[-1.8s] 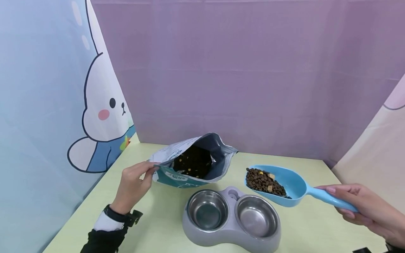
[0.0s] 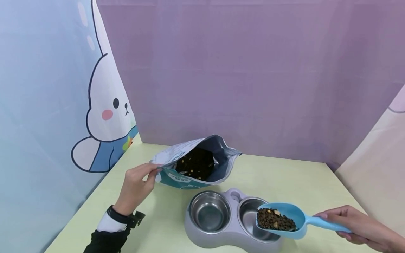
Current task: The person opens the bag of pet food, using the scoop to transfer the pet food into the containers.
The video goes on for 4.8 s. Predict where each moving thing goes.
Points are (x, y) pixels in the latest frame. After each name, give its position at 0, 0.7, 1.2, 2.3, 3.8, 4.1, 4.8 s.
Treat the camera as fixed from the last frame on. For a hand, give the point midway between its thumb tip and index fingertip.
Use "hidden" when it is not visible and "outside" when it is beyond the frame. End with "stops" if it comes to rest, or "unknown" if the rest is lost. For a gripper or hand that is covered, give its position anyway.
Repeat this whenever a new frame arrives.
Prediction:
light blue plastic scoop: (294, 220) (293, 220) (294, 219) (294, 217) (292, 216) (292, 215) (290, 212)
right hand: (319, 217) (318, 217) (317, 215) (315, 213) (313, 212) (312, 210) (309, 207)

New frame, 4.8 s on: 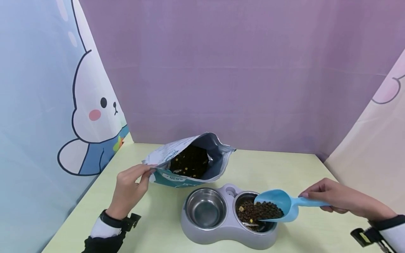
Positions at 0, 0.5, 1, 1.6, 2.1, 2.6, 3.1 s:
light blue plastic scoop: (285, 205) (284, 203) (283, 201) (280, 197) (283, 195) (284, 170) hidden
right hand: (303, 199) (299, 196) (292, 194) (290, 189) (294, 188) (305, 165) unknown

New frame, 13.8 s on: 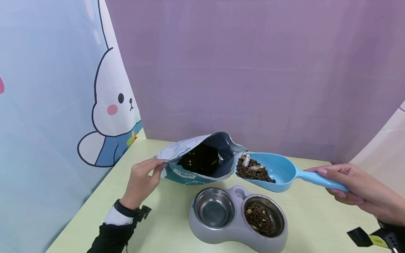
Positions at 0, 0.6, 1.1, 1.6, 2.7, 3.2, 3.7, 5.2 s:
light blue plastic scoop: (280, 174) (281, 186) (265, 195) (251, 200) (244, 203) stops
right hand: (313, 173) (311, 186) (293, 191) (274, 193) (260, 195) stops

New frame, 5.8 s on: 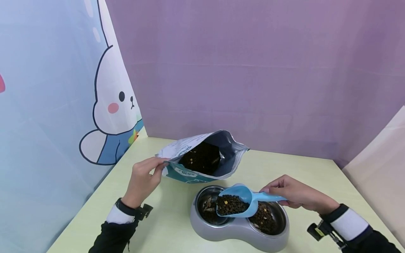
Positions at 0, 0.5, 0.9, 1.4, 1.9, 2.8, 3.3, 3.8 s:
light blue plastic scoop: (247, 200) (247, 200) (247, 200) (247, 198) (245, 196) (241, 193) stops
right hand: (262, 193) (261, 193) (261, 192) (260, 191) (258, 189) (254, 187) (254, 188) (249, 193)

